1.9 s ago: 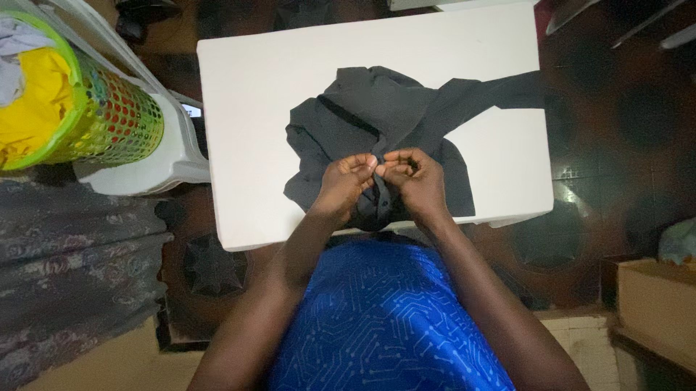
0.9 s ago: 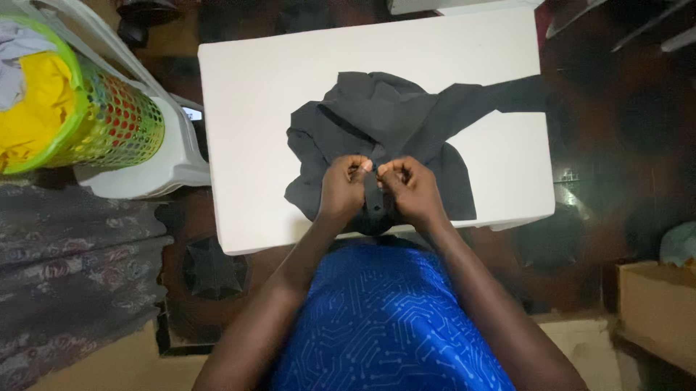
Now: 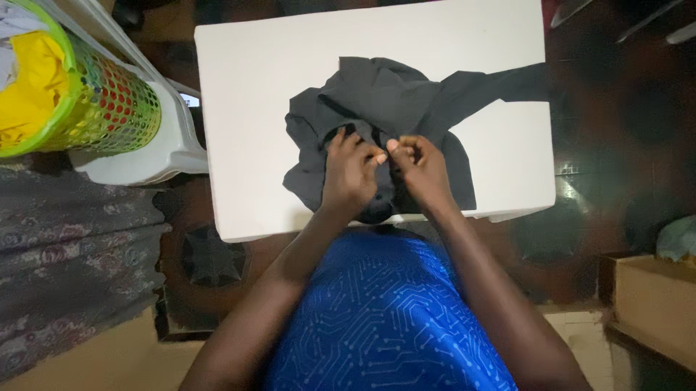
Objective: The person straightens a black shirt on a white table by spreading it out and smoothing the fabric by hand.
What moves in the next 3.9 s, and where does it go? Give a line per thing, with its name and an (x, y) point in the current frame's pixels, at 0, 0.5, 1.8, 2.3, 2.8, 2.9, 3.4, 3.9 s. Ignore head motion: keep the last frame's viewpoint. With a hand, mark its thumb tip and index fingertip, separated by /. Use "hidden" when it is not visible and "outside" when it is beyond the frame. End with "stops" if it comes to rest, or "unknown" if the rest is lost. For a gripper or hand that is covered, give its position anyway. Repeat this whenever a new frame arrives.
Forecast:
left hand: (379, 155)/(379, 153) (384, 164)/(384, 150) (375, 137)/(361, 139) (373, 129)/(370, 128) (376, 131)/(373, 138) (377, 132)/(373, 138) (377, 135)/(377, 132) (380, 132)/(376, 146)
right hand: (392, 148)/(395, 150) (382, 134)/(391, 115) (400, 126)/(408, 123) (387, 135)/(385, 127) (386, 140)/(383, 129) (386, 139)/(384, 128) (387, 141)/(387, 132) (387, 145)/(386, 136)

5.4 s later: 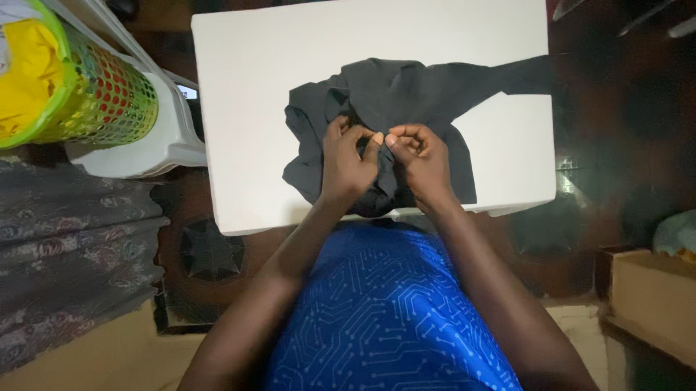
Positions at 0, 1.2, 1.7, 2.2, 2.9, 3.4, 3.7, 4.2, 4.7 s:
black long-sleeved shirt: (382, 130) (380, 140) (377, 146) (381, 144) (380, 142) (383, 140) (377, 139) (385, 138) (386, 136)
left hand: (378, 140)/(369, 135) (349, 119)/(353, 101) (360, 120)/(377, 134) (344, 108)/(353, 101) (329, 125)/(340, 107) (380, 115)/(376, 134) (364, 106)/(367, 129) (365, 107)/(370, 113) (384, 153)/(373, 147)
right hand: (389, 138)/(391, 132) (395, 111)/(390, 100) (412, 113)/(400, 107) (429, 132)/(422, 115) (416, 120)/(416, 140) (408, 123)/(406, 127) (385, 154)/(388, 146) (400, 140)/(418, 127) (430, 134)/(442, 111)

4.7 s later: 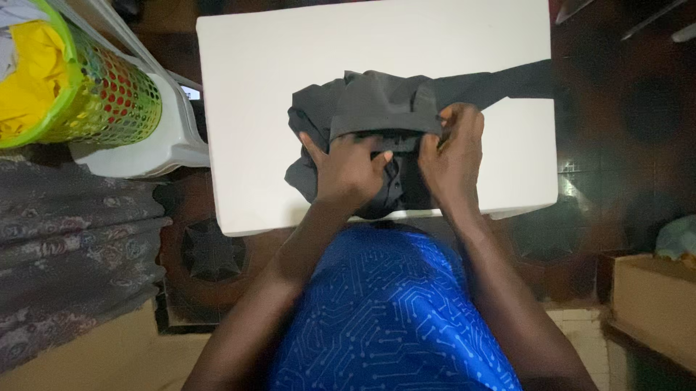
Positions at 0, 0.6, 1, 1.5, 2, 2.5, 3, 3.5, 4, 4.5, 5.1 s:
black long-sleeved shirt: (389, 136) (390, 135) (392, 142) (398, 144) (397, 143) (399, 145) (401, 145) (395, 134) (402, 138) (390, 138) (383, 151)
left hand: (388, 154)/(376, 147) (391, 161)/(394, 155) (352, 138)/(353, 131) (373, 154)/(368, 129) (369, 147)/(366, 136) (393, 135)/(392, 125) (373, 121)/(373, 120) (341, 158)/(344, 147) (400, 148)/(386, 115) (318, 161)/(323, 149) (281, 155)/(281, 150)
right hand: (434, 134)/(446, 111) (457, 118)/(461, 115) (518, 118)/(523, 117) (440, 146)/(450, 152) (429, 147)/(438, 158) (458, 146)/(449, 146) (478, 128)/(466, 132) (441, 134)/(431, 130) (432, 120)/(431, 128) (409, 158)/(399, 159) (411, 121)/(412, 115)

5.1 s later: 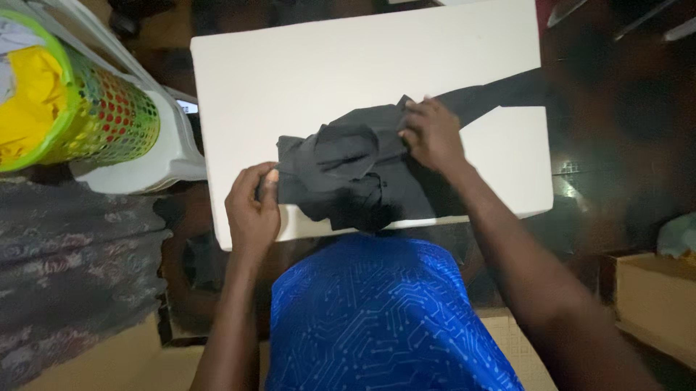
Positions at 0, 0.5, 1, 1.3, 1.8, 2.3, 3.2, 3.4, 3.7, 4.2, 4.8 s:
black long-sleeved shirt: (375, 165) (369, 168) (370, 186) (366, 168) (385, 190) (360, 190) (347, 166) (353, 165) (348, 172) (353, 173) (378, 161)
left hand: (274, 173)/(274, 167) (214, 97)/(213, 95) outside outside outside (180, 44)/(164, 54) (322, 79)/(330, 92) (345, 86)/(349, 98) (342, 108)/(350, 119) (349, 132)/(358, 113) (259, 55)/(263, 46)
right hand: (403, 134)/(404, 128) (472, 109)/(473, 96) (556, 126)/(534, 85) (565, 92)/(570, 77) (642, 67)/(622, 54) (466, 116)/(457, 121) (429, 153)/(429, 146) (404, 145)/(415, 115) (418, 130)/(422, 126) (462, 182)/(451, 166) (548, 116)/(546, 107)

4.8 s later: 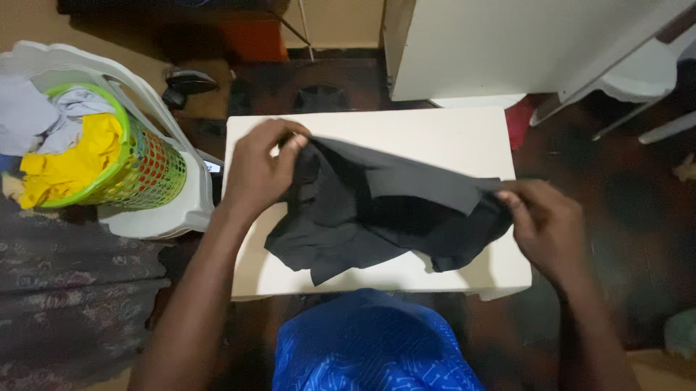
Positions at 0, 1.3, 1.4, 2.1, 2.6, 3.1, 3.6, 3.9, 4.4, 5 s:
black long-sleeved shirt: (375, 217) (435, 306) (505, 254) (328, 180) (342, 183) (343, 216) (356, 206) (357, 202) (348, 197) (356, 200)
left hand: (300, 140)/(304, 134) (451, 289)/(464, 283) (419, 285)/(431, 276) (220, 251)/(234, 265) (229, 252)/(234, 268) (223, 269)/(220, 281) (241, 282)/(232, 311) (239, 288)/(225, 297) (267, 293)/(252, 305) (269, 355)/(259, 367)
right hand: (501, 196)/(501, 189) (482, 163)/(480, 160) (458, 140)/(457, 137) (260, 119)/(258, 114) (271, 137)/(283, 118) (441, 290)/(456, 301) (449, 290)/(464, 300) (469, 292)/(475, 305) (456, 212)/(472, 220) (478, 190)/(489, 200)

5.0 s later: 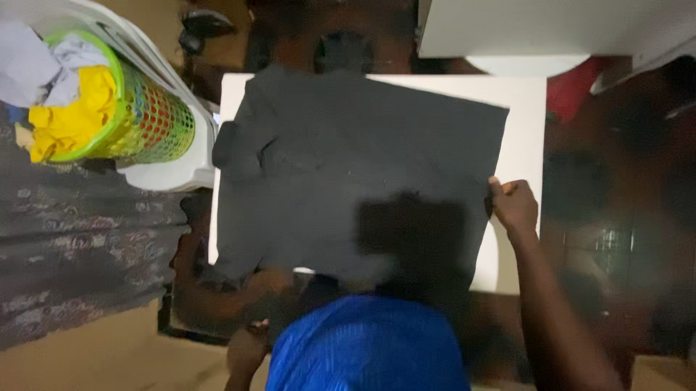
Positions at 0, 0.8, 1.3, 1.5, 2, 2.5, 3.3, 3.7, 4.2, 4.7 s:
black long-sleeved shirt: (359, 182) (360, 172) (364, 160) (362, 168) (369, 170) (370, 172) (375, 168) (374, 173) (370, 158) (362, 185)
left hand: (269, 324)/(261, 333) (316, 277)/(312, 288) (265, 211)/(259, 217) (245, 215)/(223, 217) (241, 222)/(241, 233) (235, 216)/(230, 219) (253, 87)/(248, 96) (265, 81)/(260, 98) (256, 69)/(240, 62) (246, 230)/(231, 244)
right hand: (491, 181)/(503, 191) (499, 66)/(505, 74) (472, 199)/(500, 204) (460, 246)/(491, 253) (496, 264)/(500, 268) (512, 238)/(518, 241) (505, 89)/(531, 74) (497, 86)/(506, 87) (500, 67)/(512, 56) (467, 234)/(494, 244)

